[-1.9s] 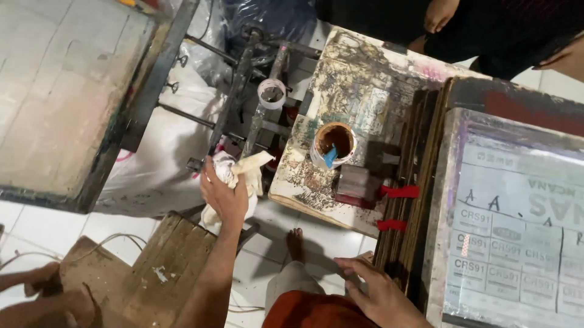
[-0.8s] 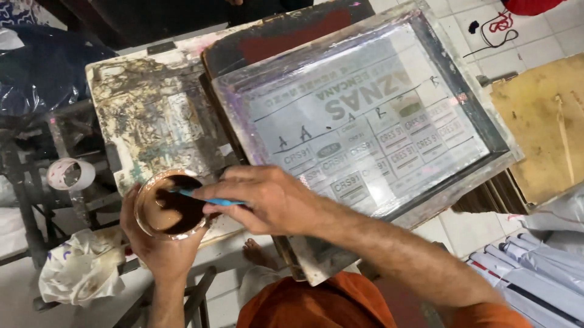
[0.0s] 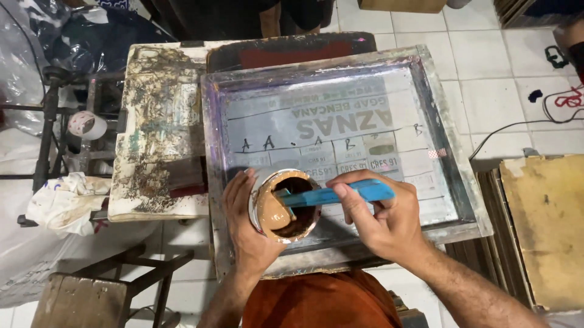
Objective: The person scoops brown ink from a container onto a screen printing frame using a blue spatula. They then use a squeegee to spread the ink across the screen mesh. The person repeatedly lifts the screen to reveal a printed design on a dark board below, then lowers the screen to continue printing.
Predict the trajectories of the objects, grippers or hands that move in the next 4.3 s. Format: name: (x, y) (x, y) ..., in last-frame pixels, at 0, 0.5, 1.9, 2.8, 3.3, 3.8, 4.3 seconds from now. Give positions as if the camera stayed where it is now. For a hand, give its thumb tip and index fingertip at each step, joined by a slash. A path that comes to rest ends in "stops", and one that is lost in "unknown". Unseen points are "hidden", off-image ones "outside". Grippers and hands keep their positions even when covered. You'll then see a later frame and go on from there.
white ink container: (285, 205) (303, 206) (203, 219) (200, 203) (237, 215) (243, 226) outside
blue spatula: (330, 195) (341, 191) (364, 205) (336, 231) (359, 223) (304, 217) (43, 291)
left hand: (302, 207)/(252, 181) (325, 219)/(272, 181) (237, 221)/(168, 211) (240, 218)/(170, 185) (243, 241)/(230, 185) (273, 236)/(212, 199) (83, 307)/(11, 327)
right hand: (338, 189)/(330, 189) (359, 179)/(348, 186) (399, 193)/(388, 193) (358, 238)/(349, 232) (393, 229)/(384, 218) (318, 231)/(312, 181) (161, 257)/(155, 235)

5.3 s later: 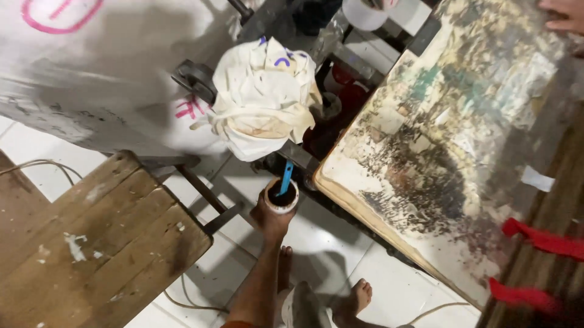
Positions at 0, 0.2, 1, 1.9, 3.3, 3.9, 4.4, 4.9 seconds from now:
white ink container: (281, 196) (284, 174) hidden hidden hidden hidden hidden hidden
left hand: (296, 204)/(271, 188) (300, 181)/(272, 169) outside outside outside outside outside outside

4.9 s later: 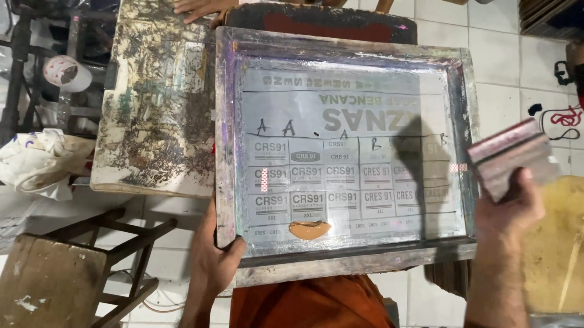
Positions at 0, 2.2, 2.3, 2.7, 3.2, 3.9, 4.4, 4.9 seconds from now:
wooden squeegee with red blade: (514, 159) hidden outside outside (528, 193) (521, 181) stops
screen printing frame: (349, 150) outside (421, 286) (373, 263) (367, 173) (367, 168) stops
left hand: (242, 242)/(223, 190) outside outside outside (260, 249)/(233, 221) (261, 236)/(233, 208) stops

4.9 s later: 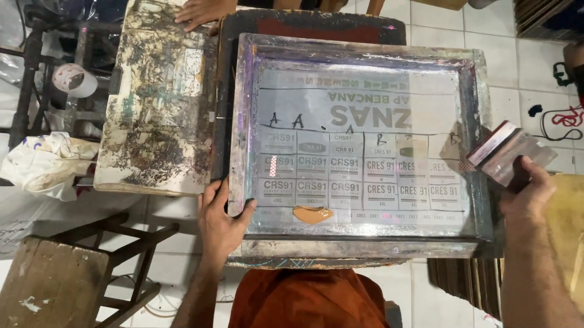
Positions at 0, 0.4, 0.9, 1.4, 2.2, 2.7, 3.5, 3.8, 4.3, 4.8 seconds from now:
wooden squeegee with red blade: (511, 156) (376, 221) (308, 222) (309, 213) (310, 220) (308, 214) (308, 187) (309, 220) (313, 234) (320, 240)
left hand: (255, 203)/(231, 177) (251, 198)/(224, 169) (238, 192)/(225, 167) (238, 191)/(225, 166) (238, 189)/(226, 166) (237, 188)/(226, 165) (239, 189)/(228, 165) (239, 189)/(226, 165) (247, 194)/(221, 165) (252, 206)/(232, 174)
right hand: (528, 162)/(527, 147) (383, 233)/(392, 211) (329, 235)/(312, 214) (329, 224)/(312, 204) (331, 229)/(314, 213) (329, 223)/(313, 208) (330, 198)/(313, 182) (330, 229)/(313, 209) (312, 268)/(319, 232) (474, 187)/(495, 204)

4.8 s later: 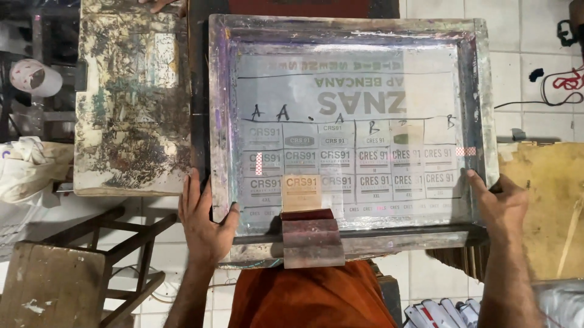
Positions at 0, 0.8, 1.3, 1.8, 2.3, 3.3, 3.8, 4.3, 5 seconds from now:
wooden squeegee with red blade: (311, 239) (305, 248) (301, 234) (296, 203) (299, 299) outside outside (473, 276) (357, 181)
screen printing frame: (351, 138) (346, 143) (346, 135) (350, 143) (350, 168) (483, 314) outside (495, 182) (406, 81)
left hand: (237, 208)/(212, 176) (230, 219)/(207, 186) (228, 214)/(204, 181) (228, 225)/(206, 193) (222, 258)/(193, 226) outside/(359, 279) outside/(453, 281) (425, 229)/(417, 177) (273, 155)/(251, 114)
right hand: (471, 173)/(492, 189) (350, 263)/(359, 224) (321, 243)/(307, 231) (319, 209)/(311, 200) outside/(301, 296) unknown

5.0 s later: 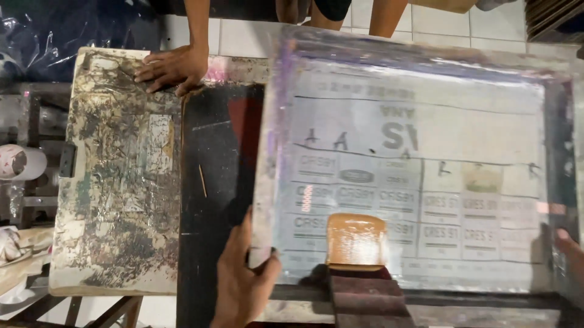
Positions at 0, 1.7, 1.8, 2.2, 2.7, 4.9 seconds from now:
wooden squeegee with red blade: (367, 297) (403, 237) (381, 234) (331, 209) (322, 199) (320, 198)
screen printing frame: (420, 178) (443, 135) (422, 130) (365, 103) (361, 97) (358, 91)
left hand: (273, 255)/(252, 208) (320, 208)/(302, 160) (293, 201)/(273, 157) (239, 166)/(214, 130) (233, 156)/(208, 120) (235, 161)/(206, 125)

